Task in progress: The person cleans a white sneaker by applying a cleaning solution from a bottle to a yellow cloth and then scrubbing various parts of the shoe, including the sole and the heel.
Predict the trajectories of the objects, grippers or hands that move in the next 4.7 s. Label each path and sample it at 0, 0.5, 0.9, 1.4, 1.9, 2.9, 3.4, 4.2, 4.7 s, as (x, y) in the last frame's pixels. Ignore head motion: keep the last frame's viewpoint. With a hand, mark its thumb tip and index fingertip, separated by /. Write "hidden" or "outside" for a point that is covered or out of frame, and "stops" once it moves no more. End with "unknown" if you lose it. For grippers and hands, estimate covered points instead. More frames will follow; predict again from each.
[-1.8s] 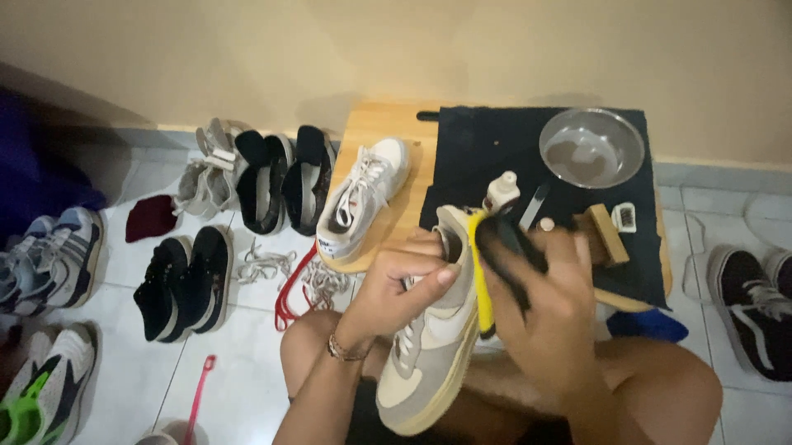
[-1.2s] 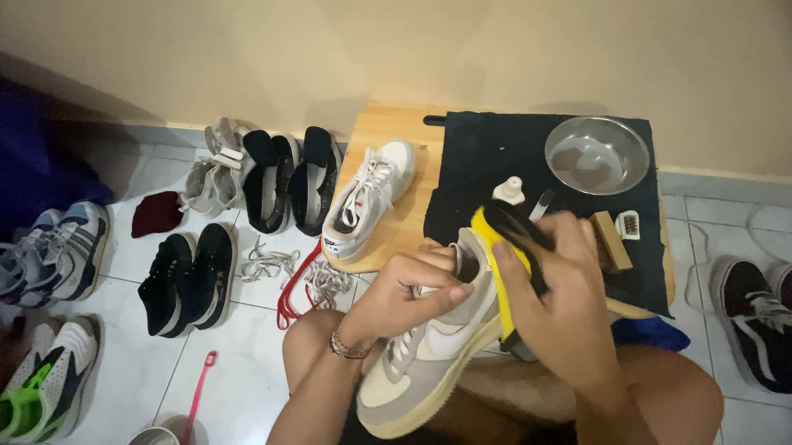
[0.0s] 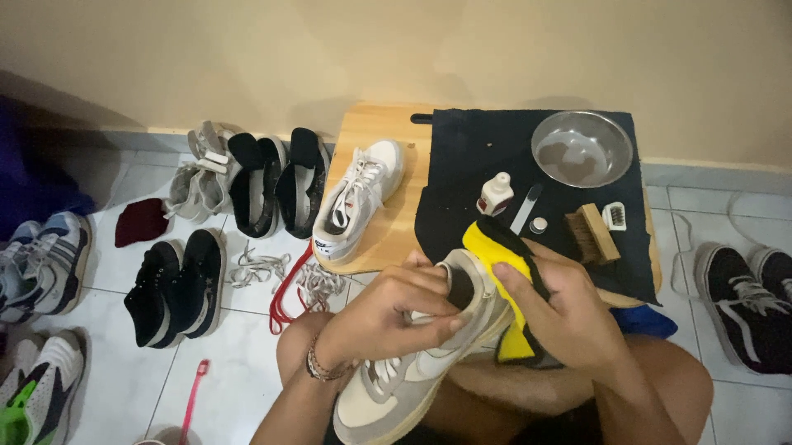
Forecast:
white and grey sneaker: (424, 355) (421, 368) (420, 364) (422, 359) (417, 349) (414, 327) (403, 325) (412, 330) (405, 342)
yellow and grey cloth: (510, 290) (509, 315) (517, 318) (510, 316) (503, 314) (461, 348) (463, 344) (468, 356) (475, 349)
left hand: (470, 321)/(445, 337) (458, 343)/(439, 356) (447, 337)/(440, 349) (451, 327)/(413, 339) (436, 287)/(394, 307) (445, 280)/(404, 307) (439, 261)/(416, 294) (432, 279)/(387, 304) (426, 290)/(381, 312)
right hand: (499, 271)/(490, 283) (496, 302)/(484, 289) (502, 291)/(493, 305) (494, 288)/(508, 318) (446, 361)/(463, 309) (445, 377)/(438, 346) (435, 364)/(441, 339) (450, 372)/(441, 355) (459, 389)/(444, 368)

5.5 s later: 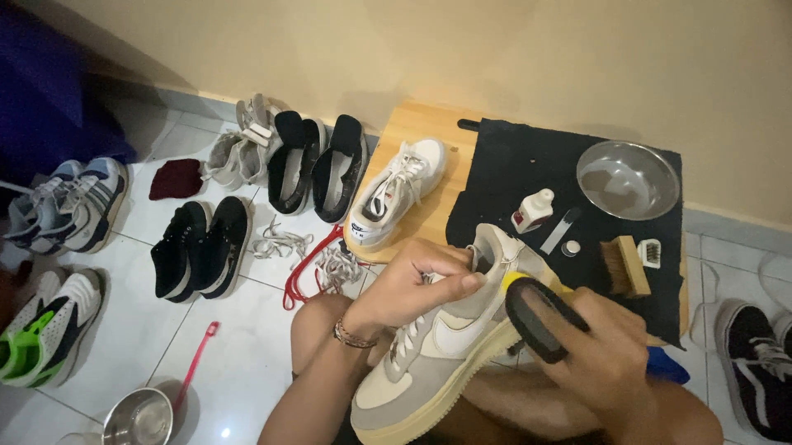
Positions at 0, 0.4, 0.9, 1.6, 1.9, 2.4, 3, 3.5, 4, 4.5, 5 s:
white and grey sneaker: (452, 331) (449, 325) (464, 289) (491, 303) (494, 312) (512, 312) (527, 265) (519, 275) (509, 277) (506, 286) (508, 288)
yellow and grey cloth: (542, 315) (506, 350) (546, 338) (589, 342) (601, 322) (605, 322) (503, 358) (503, 352) (493, 356) (493, 365) (499, 369)
left hand: (483, 279)/(432, 296) (484, 274)/(434, 289) (478, 231)/(465, 261) (474, 313)/(439, 288) (458, 330)/(424, 319) (469, 319)/(470, 319) (482, 300)/(479, 300) (471, 311)/(480, 294) (459, 313)/(469, 300) (454, 316)/(446, 319) (462, 321)/(468, 299)
right hand: (502, 342)/(515, 313) (466, 368)/(484, 338) (573, 312)/(562, 308) (569, 317)/(583, 300) (571, 314)/(589, 286) (594, 282)/(593, 262) (513, 373)/(502, 341) (475, 370)/(497, 337) (480, 369)/(488, 339) (517, 391)/(485, 344) (516, 394)/(492, 351)

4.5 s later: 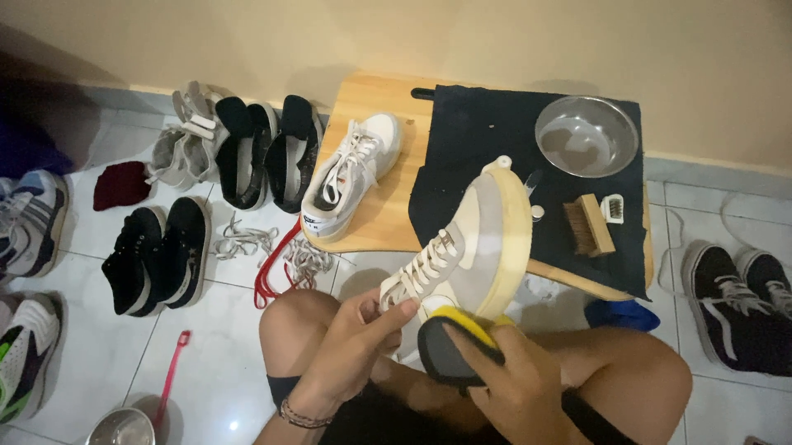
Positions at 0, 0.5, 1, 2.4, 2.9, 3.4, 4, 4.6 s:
white and grey sneaker: (464, 266) (467, 267) (458, 261) (462, 244) (415, 197) (412, 173) (408, 176) (429, 166)
yellow and grey cloth: (460, 346) (469, 348) (464, 353) (474, 326) (443, 293) (442, 267) (433, 280) (477, 307)
left hand: (413, 304)/(407, 307) (420, 309)/(428, 283) (415, 316)/(413, 297) (431, 289)/(435, 275) (418, 240)/(415, 218) (409, 223)/(411, 202) (407, 208)/(406, 192) (432, 201)/(437, 182)
right hand: (488, 367)/(449, 327) (488, 369)/(459, 332) (480, 365)/(456, 332) (476, 331)/(469, 309) (457, 311)/(432, 270) (449, 296)/(431, 249) (441, 288)/(430, 255) (487, 285)/(483, 289)

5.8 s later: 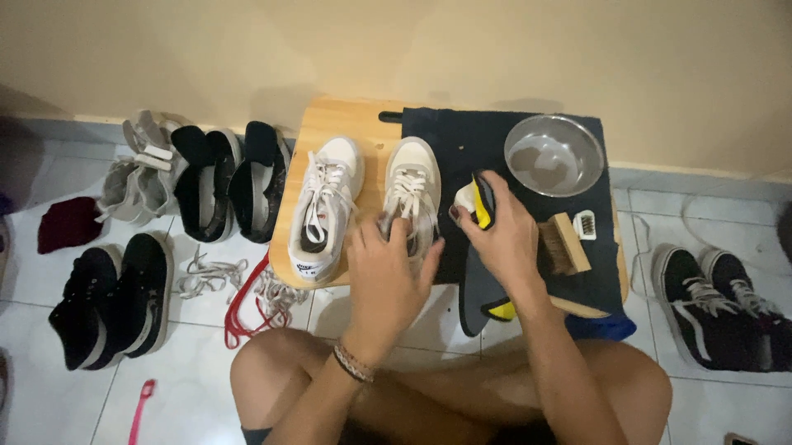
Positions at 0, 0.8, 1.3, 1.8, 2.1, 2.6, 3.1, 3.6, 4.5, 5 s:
white and grey sneaker: (411, 200) (413, 160) (375, 108) (372, 100) stops
yellow and grey cloth: (483, 260) (527, 276) (507, 278) (499, 278) (498, 282) (493, 290) (500, 286) (507, 283) (501, 286) (504, 298)
small white cleaning solution bottle: (467, 203) (511, 234) (485, 250) (479, 248) (477, 252) (462, 255) (431, 251) (449, 264) (452, 277) (440, 282)
left hand: (442, 243)/(405, 223) (376, 126)/(387, 127) (345, 67)/(350, 68) (347, 82)/(353, 70) (332, 116)/(334, 106) (459, 282)/(456, 226) (446, 270)/(439, 261) (463, 280)/(468, 273) (466, 290)/(471, 282) (457, 300)/(451, 287)
right hand: (463, 211)/(487, 171) (522, 237)/(562, 205) (500, 255)/(530, 216) (486, 253)/(517, 217) (489, 256)/(515, 222) (492, 264)/(505, 241) (530, 240)/(515, 232) (545, 240)/(517, 235) (549, 249)/(498, 246) (559, 249)/(507, 250)

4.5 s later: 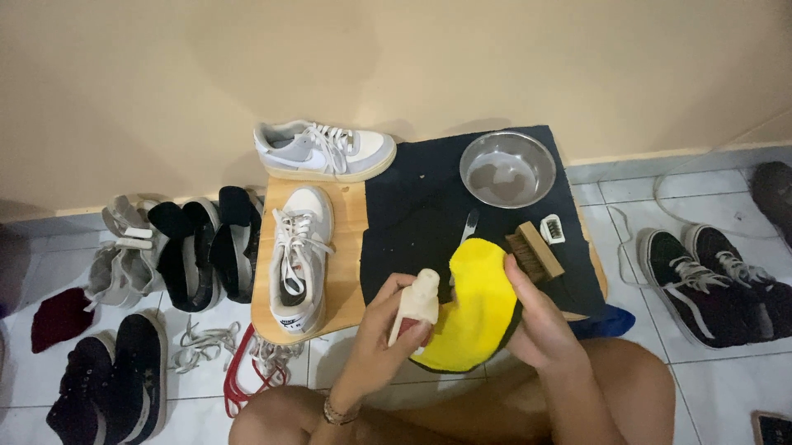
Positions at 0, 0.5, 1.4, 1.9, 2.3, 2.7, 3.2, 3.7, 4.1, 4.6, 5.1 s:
yellow and grey cloth: (473, 307) (474, 319) (454, 317) (427, 346) (422, 353) (424, 356) (426, 357) (429, 353) (438, 350) (465, 317) (470, 309)
small white cleaning solution bottle: (416, 309) (408, 314) (402, 269) (390, 256) (395, 253) (381, 254) (380, 257) (378, 260) (374, 255) (404, 266) (405, 270)
left hand: (428, 320)/(435, 310) (426, 330)/(420, 318) (412, 284)/(393, 258) (410, 263)/(392, 241) (412, 262)/(389, 248) (390, 252)/(384, 239) (389, 258)/(380, 239) (385, 262)/(369, 240) (361, 247)/(373, 238) (389, 264)/(401, 250) (390, 270)/(399, 254)
right hand: (509, 263)/(464, 268) (516, 262)/(470, 271) (500, 261)/(457, 265) (461, 276)/(432, 289) (448, 280)/(431, 297) (449, 281)/(433, 303) (451, 282)/(442, 307) (455, 279)/(436, 300) (473, 274)/(452, 298) (521, 278)/(471, 272) (505, 298)/(484, 281)

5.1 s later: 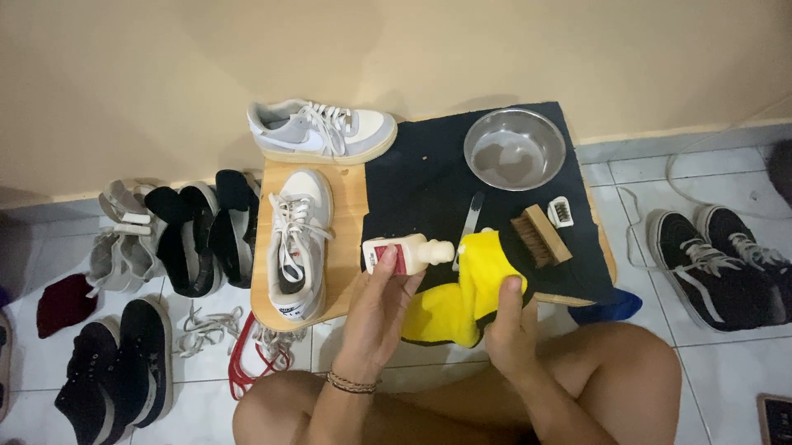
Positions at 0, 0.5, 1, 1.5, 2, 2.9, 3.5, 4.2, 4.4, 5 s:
yellow and grey cloth: (473, 294) (466, 291) (467, 312) (470, 325) (484, 317) (473, 321) (445, 344) (431, 353) stops
left hand: (389, 255)/(399, 238) (389, 254)/(395, 235) (382, 251)/(395, 229) (415, 276)/(410, 241) (422, 271)/(411, 233) (343, 275)/(339, 271) (321, 236)/(313, 220) (281, 269)/(278, 254) (284, 272)/(291, 211) (287, 283)/(294, 286)
right hand: (509, 284)/(487, 265) (490, 289)/(484, 247) (511, 249)/(468, 260) (500, 270)/(469, 272) (516, 260)/(477, 275) (504, 257)/(468, 282) (458, 283)/(445, 295) (438, 294)/(421, 303) (436, 293)/(421, 304) (431, 294)/(412, 309)

